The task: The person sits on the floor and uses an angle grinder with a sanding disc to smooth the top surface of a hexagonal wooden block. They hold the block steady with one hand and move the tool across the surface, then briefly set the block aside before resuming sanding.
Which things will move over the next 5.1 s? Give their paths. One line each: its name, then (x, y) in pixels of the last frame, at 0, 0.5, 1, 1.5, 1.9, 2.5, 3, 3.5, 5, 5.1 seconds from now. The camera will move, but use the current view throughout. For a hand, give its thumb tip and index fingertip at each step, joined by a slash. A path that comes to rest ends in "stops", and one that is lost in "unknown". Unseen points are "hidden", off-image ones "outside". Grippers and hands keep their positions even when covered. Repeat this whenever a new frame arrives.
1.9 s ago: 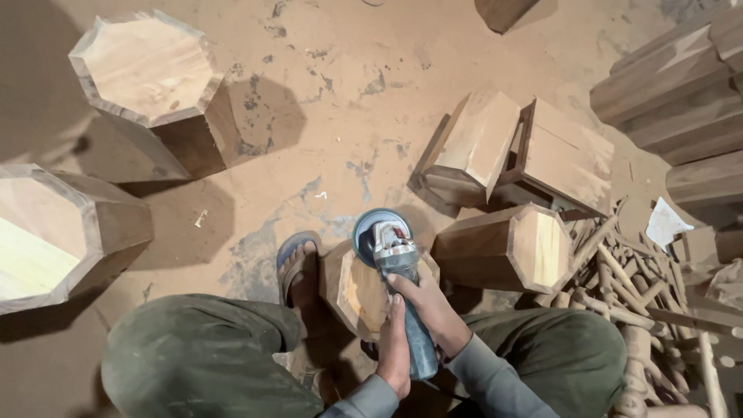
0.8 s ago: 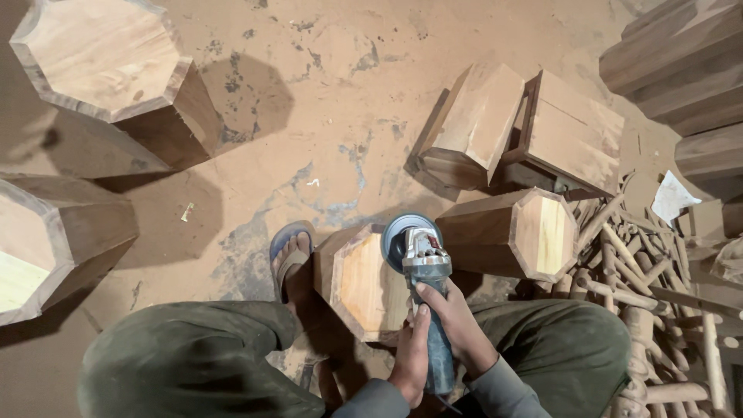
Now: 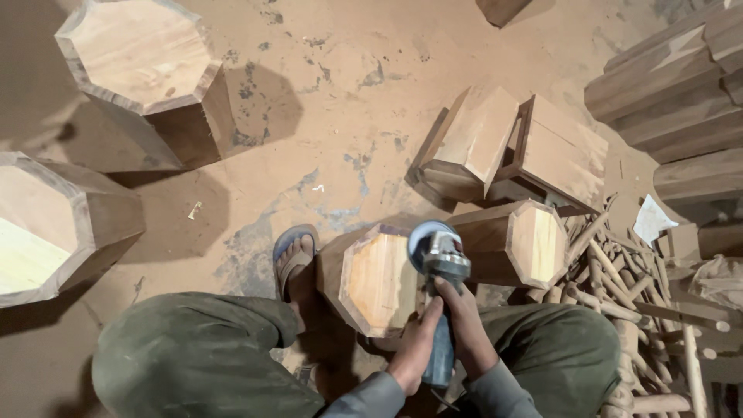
blue angle grinder with sanding disc: (442, 287) (421, 263) (436, 273) (450, 294) (443, 292) (397, 300) (424, 299) (440, 318) (430, 335) (431, 339)
left hand: (440, 279)/(445, 292) (415, 269)/(430, 281) (430, 274)/(439, 285) (447, 294)/(454, 304) (438, 296)/(446, 308) (384, 324)/(408, 319) (410, 319)/(419, 317) (427, 332)/(446, 359) (412, 348)/(434, 380) (413, 354)/(435, 387)
right hand: (439, 279)/(430, 277) (411, 259)/(410, 252) (427, 269)/(425, 267) (444, 290)/(440, 288) (437, 287)/(429, 289) (394, 298)/(390, 283) (422, 295)/(418, 288) (438, 310)/(432, 309) (434, 331)/(431, 316) (435, 337)/(431, 325)

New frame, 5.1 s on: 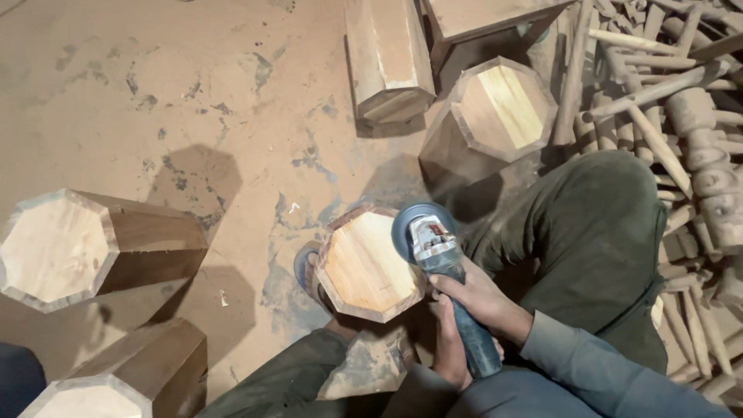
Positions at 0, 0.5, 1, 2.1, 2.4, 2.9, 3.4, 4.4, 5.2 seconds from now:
blue angle grinder with sanding disc: (445, 276) (538, 258) (577, 247) (396, 272) (362, 278) (402, 256) (434, 256) (373, 267) (428, 259)
left hand: (438, 298)/(481, 308) (470, 345)/(451, 294) (466, 216)/(412, 174) (403, 288)/(423, 271) (377, 296)/(400, 277) (415, 277)/(430, 276) (445, 277)/(466, 278) (385, 289)/(408, 274) (436, 281)/(465, 287)
right hand: (436, 280)/(434, 266) (531, 263)/(523, 258) (581, 252)/(557, 250) (382, 280)/(378, 264) (347, 291)/(345, 268) (384, 265)/(382, 253) (421, 260)/(420, 253) (355, 278)/(355, 257) (412, 261)/(414, 255)

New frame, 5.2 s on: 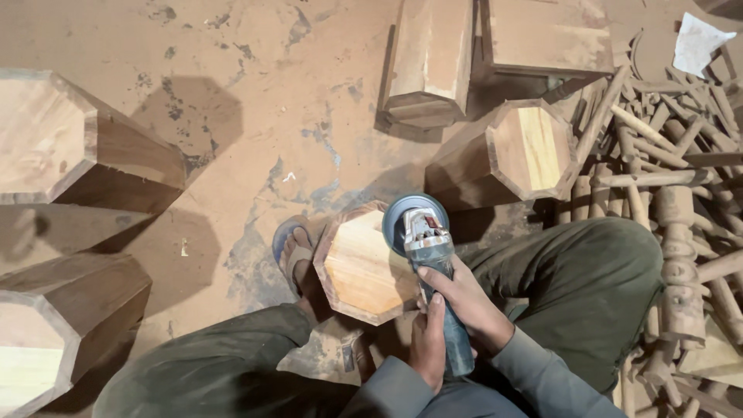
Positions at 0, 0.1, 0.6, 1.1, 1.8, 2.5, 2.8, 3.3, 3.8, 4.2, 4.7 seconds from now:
blue angle grinder with sanding disc: (433, 272) (437, 274) (482, 288) (502, 294) (402, 263) (418, 256) (400, 257) (424, 261) (484, 288) (570, 304) (561, 299)
octagonal wooden block: (370, 264) (370, 264) (370, 264) (370, 264) (370, 264) (370, 264) (370, 264) (370, 264) (370, 264) (370, 264) (403, 252)
left hand: (435, 294)/(457, 308) (438, 300)/(457, 309) (475, 318)/(476, 312) (404, 257)/(357, 212) (407, 293)/(418, 291) (421, 285)/(427, 276) (409, 286)/(421, 285) (430, 290)/(437, 291) (481, 343)/(450, 328) (447, 284)/(451, 233) (392, 196)/(377, 194)
right hand: (422, 269)/(421, 263) (427, 273)/(425, 264) (472, 280)/(465, 277) (497, 294)/(484, 286) (391, 267)/(393, 256) (405, 260)/(405, 250) (389, 264)/(390, 251) (412, 264)/(409, 255) (478, 286)/(468, 283) (573, 305)/(554, 293) (560, 303)/(541, 293)

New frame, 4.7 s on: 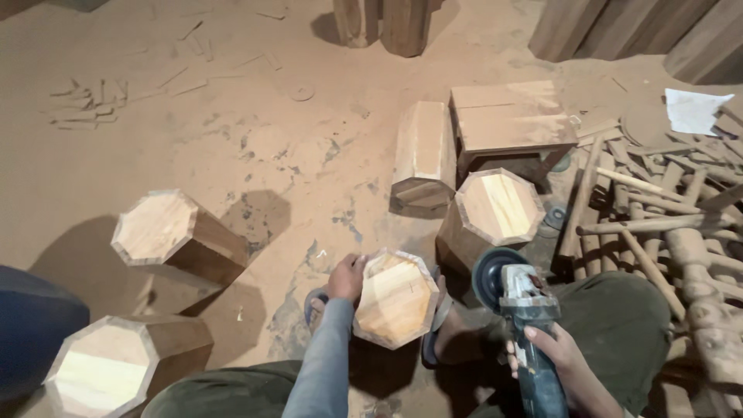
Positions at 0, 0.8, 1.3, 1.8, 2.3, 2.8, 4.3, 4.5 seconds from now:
blue angle grinder with sanding disc: (532, 329) (369, 317) (403, 306) (434, 308) (384, 299) (398, 299) (443, 283) (437, 298)
octagonal wooden block: (395, 298) (358, 303) stops
left hand: (368, 245)/(363, 248) (368, 332)/(404, 330) (405, 323)/(430, 332) (427, 323)/(455, 340) (387, 318)/(417, 327) (398, 318)/(421, 314) unknown
right hand: (526, 329)/(516, 326) (355, 314)/(363, 301) (386, 302)/(390, 296) (423, 303)/(425, 306) (366, 297)/(369, 288) (380, 296)/(387, 295) (419, 271)/(424, 264) (429, 294)/(433, 285)

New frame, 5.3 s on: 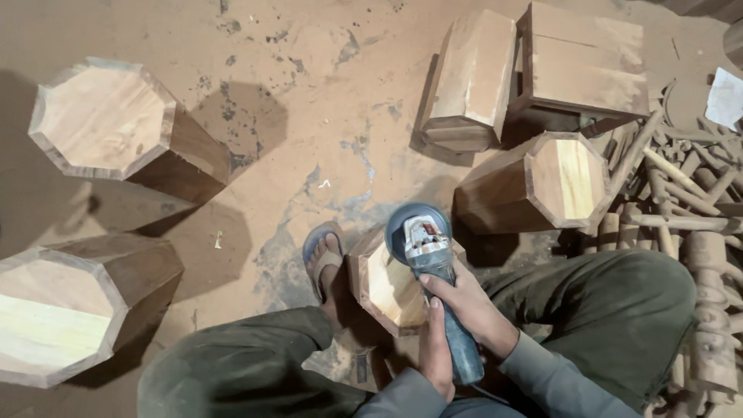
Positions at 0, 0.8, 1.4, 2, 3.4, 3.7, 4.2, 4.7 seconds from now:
blue angle grinder with sanding disc: (435, 279) (466, 286) (492, 299) (435, 275) (476, 291) (487, 299) (432, 272) (460, 279)
left hand: (429, 303)/(448, 299) (457, 304)/(480, 317) (484, 313)/(500, 336) (431, 296)/(452, 301) (469, 309)/(494, 334) (480, 314)/(499, 341) (430, 293)/(456, 308) (454, 296)/(473, 307)
right hand: (424, 278)/(421, 268) (454, 281)/(452, 280) (484, 291)/(479, 293) (425, 274)/(423, 263) (466, 287)/(463, 286) (480, 292)/(477, 294) (424, 270)/(422, 258) (450, 274)/(447, 271)

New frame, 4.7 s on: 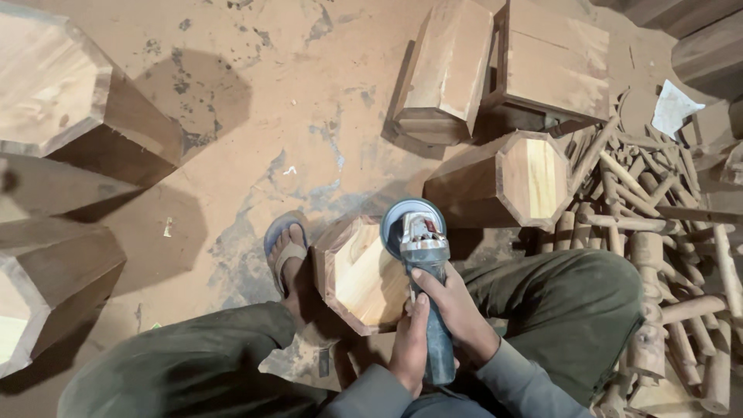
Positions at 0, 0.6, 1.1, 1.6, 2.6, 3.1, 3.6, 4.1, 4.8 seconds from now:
blue angle grinder with sanding disc: (426, 278) (441, 285) (457, 296) (399, 275) (455, 296) (565, 327) (553, 333) (493, 297) (389, 279)
octagonal wooden block: (374, 275) (374, 275) (374, 275) (374, 275) (374, 275) (374, 275) (407, 272) (394, 283) (385, 280)
left hand: (420, 295)/(437, 305) (434, 303)/(452, 321) (448, 314)/(463, 336) (397, 298)/(417, 306) (447, 313)/(466, 339) (431, 307)/(454, 267) (413, 221)/(403, 206) (434, 284)/(411, 277) (383, 303)/(409, 301)
right hand: (416, 273)/(414, 269) (432, 281)/(430, 280) (451, 290)/(445, 290) (389, 277)/(387, 263) (450, 289)/(443, 283) (566, 327)/(549, 312) (557, 340)/(535, 324) (494, 300)/(479, 289) (379, 283)/(378, 267)

